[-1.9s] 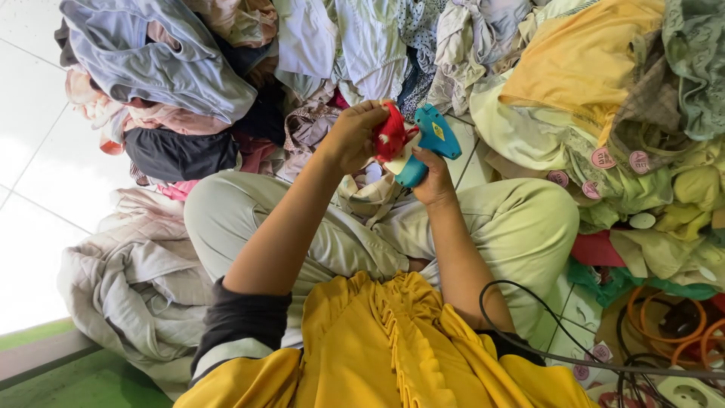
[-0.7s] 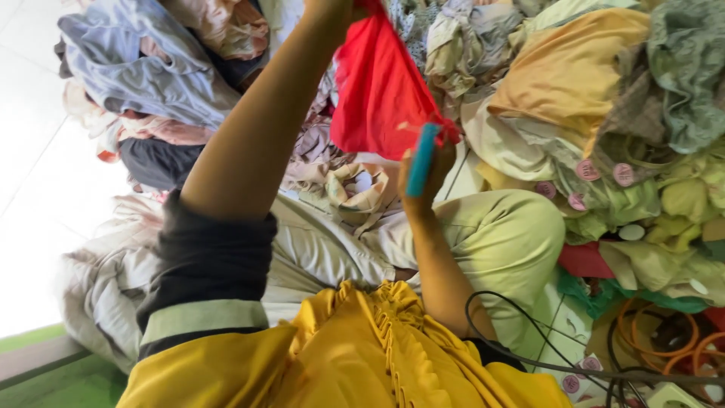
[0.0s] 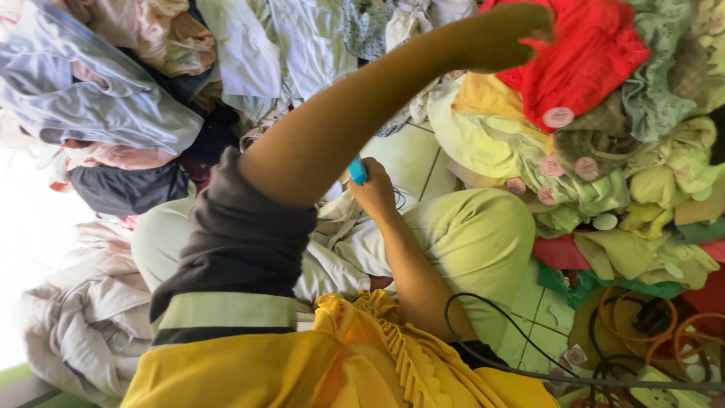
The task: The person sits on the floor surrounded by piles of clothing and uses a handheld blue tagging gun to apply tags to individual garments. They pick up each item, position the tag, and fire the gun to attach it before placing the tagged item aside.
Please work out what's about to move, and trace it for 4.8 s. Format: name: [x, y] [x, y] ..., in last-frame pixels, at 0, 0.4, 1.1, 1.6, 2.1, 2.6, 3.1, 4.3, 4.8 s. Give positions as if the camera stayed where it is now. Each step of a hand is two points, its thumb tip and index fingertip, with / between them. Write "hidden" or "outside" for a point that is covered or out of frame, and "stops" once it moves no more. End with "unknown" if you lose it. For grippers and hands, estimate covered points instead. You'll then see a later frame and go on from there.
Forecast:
blue tagging gun: [358, 171] [360, 157] [390, 147] [397, 143] [409, 136] [384, 151] [411, 138] [416, 116] [440, 116]
red garment: [572, 59] [546, 28] stops
cream lace-trimmed garment: [313, 45] [313, 45] [313, 45] [327, 23] [263, 112] [212, 145] [241, 145] [249, 124] [317, 135]
left hand: [524, 50]/[548, 36] [291, 133]/[294, 129] [322, 75]/[321, 63] [338, 69]/[330, 63] [374, 134]/[374, 108] [336, 110]/[323, 97] [343, 113]/[330, 95] [342, 113]/[331, 75] [347, 153]/[348, 114]
right hand: [358, 178]/[363, 164] [364, 173]/[369, 163] [380, 163]/[390, 155] [382, 160]/[388, 155] [387, 147]/[384, 132] [360, 175]/[360, 157] [410, 152]/[395, 140] [391, 142]/[389, 122] [405, 129]/[413, 110]

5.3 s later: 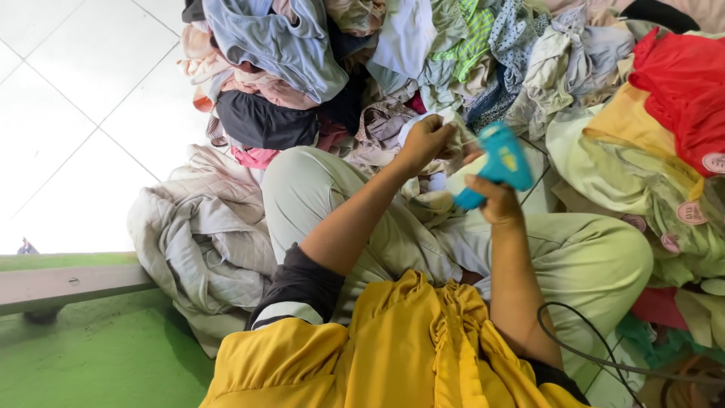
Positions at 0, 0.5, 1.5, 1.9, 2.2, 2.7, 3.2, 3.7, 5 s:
blue tagging gun: [498, 162] [581, 163] [601, 164] [644, 172] [592, 164] [574, 158] [498, 161] [554, 157] [471, 163]
cream lace-trimmed garment: [444, 147] [494, 152] [502, 167] [505, 140] [474, 141] [469, 142] [452, 151] [474, 137] [483, 150]
left hand: [451, 127]/[451, 131] [475, 180]/[475, 147] [456, 174]/[450, 152] [414, 121]/[408, 104] [408, 105]/[405, 100] [401, 100]/[412, 91] [442, 128]/[452, 118] [429, 111]/[435, 114] [437, 119]/[439, 120]
right hand: [464, 174]/[471, 158] [551, 167]/[554, 150] [584, 178]/[598, 142] [613, 173]/[615, 159] [559, 163]/[564, 156] [547, 159]/[557, 154] [470, 170]/[471, 159] [519, 155]/[530, 147] [452, 177]/[452, 158]

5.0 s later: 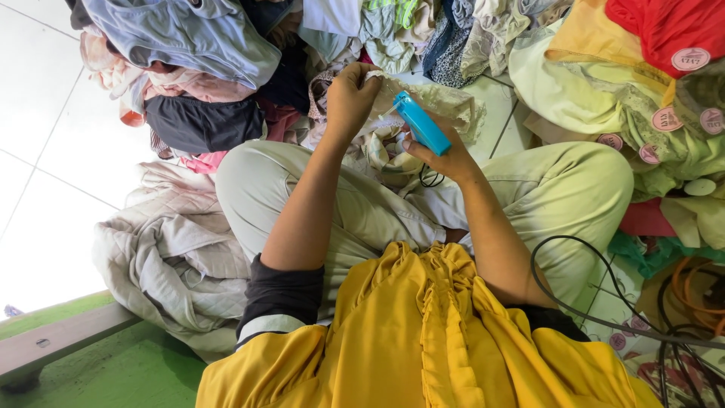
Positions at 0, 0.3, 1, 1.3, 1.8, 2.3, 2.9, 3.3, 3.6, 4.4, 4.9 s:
blue tagging gun: [421, 122] [422, 122] [429, 124] [431, 125] [481, 105] [465, 108] [464, 111] [462, 113] [461, 113] [462, 112] [451, 117]
cream lace-trimmed garment: [433, 104] [440, 106] [447, 109] [452, 106] [436, 93] [427, 95] [425, 94] [428, 92] [428, 93] [431, 92] [426, 98]
left hand: [377, 79]/[379, 80] [383, 86]/[387, 80] [397, 96]/[403, 83] [402, 94]/[407, 84] [397, 120]/[398, 130] [411, 137]/[413, 134] [407, 135]/[411, 138] [404, 128]/[407, 132] [400, 128]/[407, 134] [397, 122]/[402, 121] [390, 85]/[384, 85]
right hand: [404, 142]/[401, 121] [403, 140]/[404, 121] [410, 131]/[414, 115] [414, 125]/[421, 116] [458, 99]/[493, 70] [445, 105]/[469, 78] [441, 108]/[454, 89] [440, 109]/[452, 90] [440, 108]/[450, 90] [441, 109]/[451, 90] [429, 115]/[437, 97]

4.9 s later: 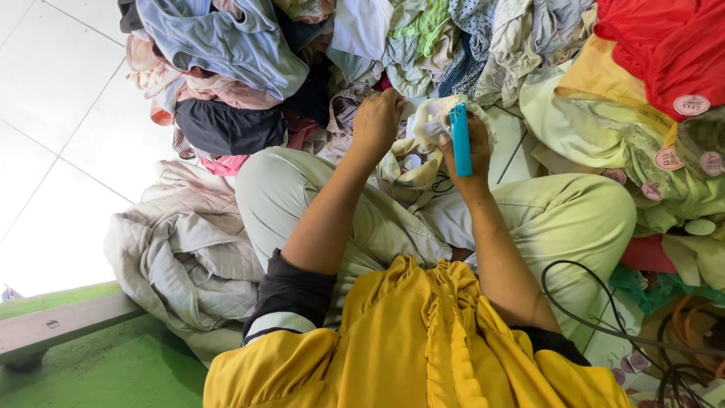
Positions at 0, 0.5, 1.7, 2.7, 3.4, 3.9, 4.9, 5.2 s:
blue tagging gun: [460, 139] [449, 144] [444, 146] [440, 148] [444, 143] [450, 135] stops
cream lace-trimmed garment: [437, 120] [462, 124] [451, 122] [452, 126] [463, 130] [477, 138] stops
round pink-and-white tag: [404, 104] [424, 120] [418, 98] [423, 88] [431, 100] [435, 99] [431, 98] [430, 101]
left hand: [404, 106]/[398, 106] [431, 124]/[432, 126] [412, 93]/[413, 94] [411, 93]/[411, 84] [421, 105]/[424, 99] [429, 120]/[432, 93] [420, 110]/[425, 96] [426, 107]/[424, 98]
right hand: [439, 136]/[447, 120] [429, 140]/[441, 127] [426, 147]/[436, 130] [422, 147]/[428, 136] [424, 146]/[433, 130] [429, 143]/[442, 124] [426, 148]/[430, 135] [424, 146]/[430, 132]

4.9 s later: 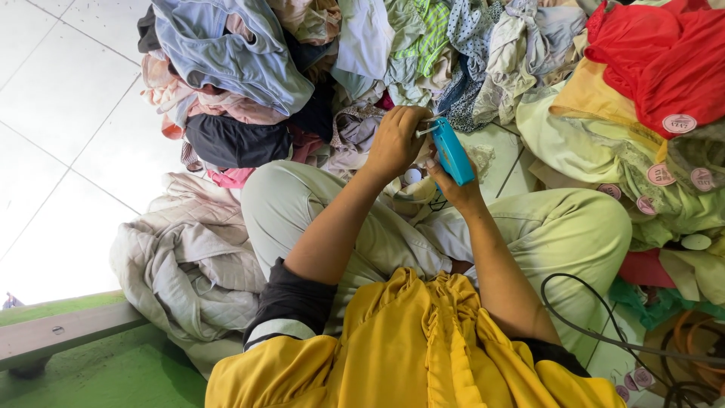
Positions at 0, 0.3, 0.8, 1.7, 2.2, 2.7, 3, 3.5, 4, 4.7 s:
blue tagging gun: [451, 151] [452, 150] [453, 156] [460, 155] [459, 151] [461, 149] [457, 149] [504, 137] [478, 158] [467, 153]
cream lace-trimmed garment: [477, 159] [479, 158] [477, 159] [482, 158] [480, 159] [428, 154] [414, 139] [422, 136] [398, 103] [669, 86]
round pink-and-white tag: [435, 117] [433, 119] [435, 122] hidden hidden hidden hidden [379, 102] [492, 132] [684, 183]
left hand: [424, 128]/[428, 115] [430, 125]/[428, 117] [432, 124]/[429, 121] [432, 132]/[438, 123] [430, 133]/[436, 118] [424, 131]/[433, 117] [401, 112]/[401, 106] [369, 112]/[370, 113] [416, 42]/[409, 15] [520, 92]/[534, 89]
right hand: [429, 164]/[434, 152] [428, 163]/[433, 149] [430, 161]/[436, 149] [441, 152]/[448, 150] [433, 153]/[436, 160] [440, 156]/[440, 150] [438, 159]/[439, 156] [477, 144]/[480, 144] [457, 154]/[455, 158] [445, 155]/[449, 161]

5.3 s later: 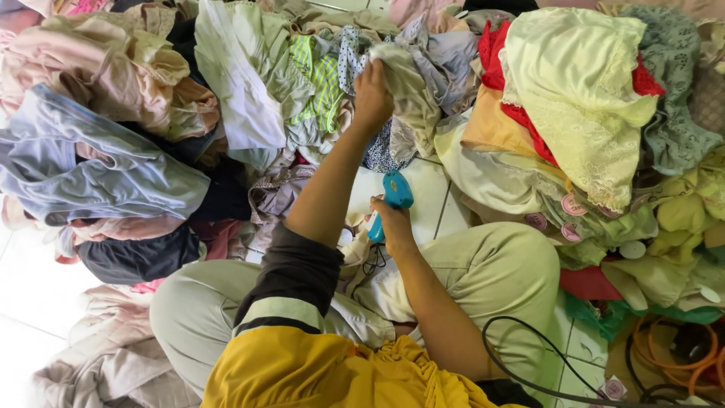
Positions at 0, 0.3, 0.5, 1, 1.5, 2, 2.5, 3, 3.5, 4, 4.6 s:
blue tagging gun: [393, 195] [395, 194] [396, 188] [404, 182] [407, 186] [405, 189] [406, 189] [402, 193] [397, 184] [399, 193] [411, 184]
pale beige garment: [406, 88] [355, 88] [306, 85] [282, 106] [320, 168] [301, 166] [326, 179] [355, 157] [343, 155] [334, 193] [327, 194]
left hand: [379, 90]/[379, 60] [329, 33]/[326, 3] [279, 51]/[279, 34] [220, 121]/[218, 116] [283, 172]/[273, 150] [266, 157]/[261, 156] [317, 122]/[310, 91] [332, 199]/[328, 188] [312, 154]/[316, 157] [312, 168]/[318, 162] [300, 168]/[296, 176]
right hand: [372, 199]/[375, 206] [374, 197]/[374, 202] [370, 193]/[374, 196] [380, 190]/[384, 188] [383, 194]/[388, 193] [383, 195]/[385, 198] [381, 199]/[384, 201] [372, 202]/[394, 209] [373, 197]/[374, 190] [373, 205]/[376, 192] [387, 192]/[391, 179]

